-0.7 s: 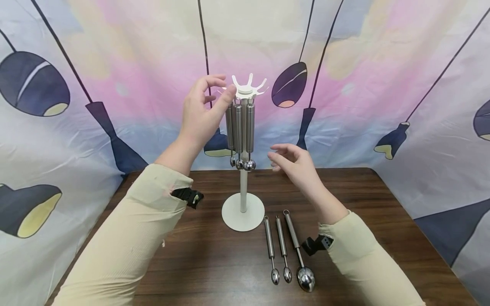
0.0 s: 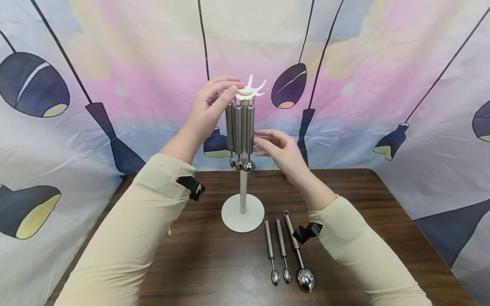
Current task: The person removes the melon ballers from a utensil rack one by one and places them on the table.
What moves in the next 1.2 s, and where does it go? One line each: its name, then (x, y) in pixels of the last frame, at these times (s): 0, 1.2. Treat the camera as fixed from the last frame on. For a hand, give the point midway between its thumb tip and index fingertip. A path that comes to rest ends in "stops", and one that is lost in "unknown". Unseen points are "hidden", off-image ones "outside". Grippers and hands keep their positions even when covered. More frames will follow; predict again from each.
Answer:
steel melon baller with medium round scoop: (250, 134) (261, 139)

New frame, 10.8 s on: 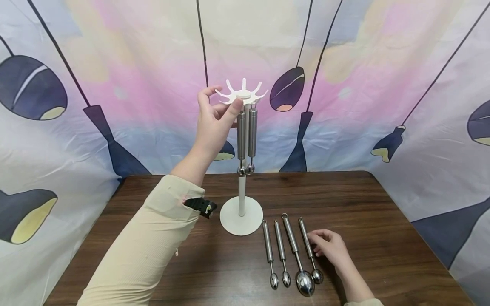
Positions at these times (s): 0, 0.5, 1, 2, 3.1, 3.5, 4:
steel melon baller with small oval scoop: (253, 139) (253, 139) (253, 139) (253, 139) (264, 136) (273, 133) (290, 140)
left hand: (224, 93) (226, 96) (229, 89) (223, 87) (220, 84) (222, 84) (225, 86)
right hand: (304, 235) (293, 215) (279, 195) (254, 147) (250, 139) (257, 136) (273, 144)

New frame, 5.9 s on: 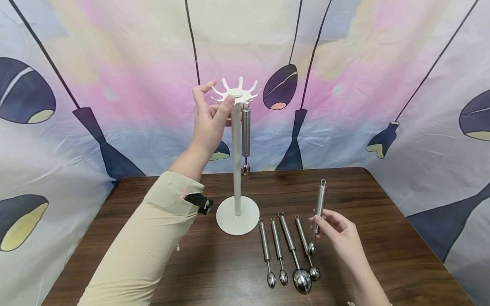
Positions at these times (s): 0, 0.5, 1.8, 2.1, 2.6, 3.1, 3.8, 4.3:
steel melon baller with small oval scoop: (318, 217) (320, 227) (321, 241) (320, 244) (318, 245) stops
right hand: (308, 216) (312, 223) (313, 237) (312, 240) (310, 242) (310, 243) (310, 243) (313, 235)

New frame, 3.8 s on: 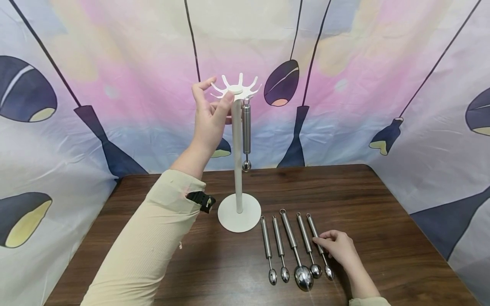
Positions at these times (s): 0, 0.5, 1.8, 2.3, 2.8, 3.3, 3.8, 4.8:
right hand: (312, 241) (314, 232) (292, 197) (284, 187) (277, 170) (268, 152) (252, 139) (239, 132)

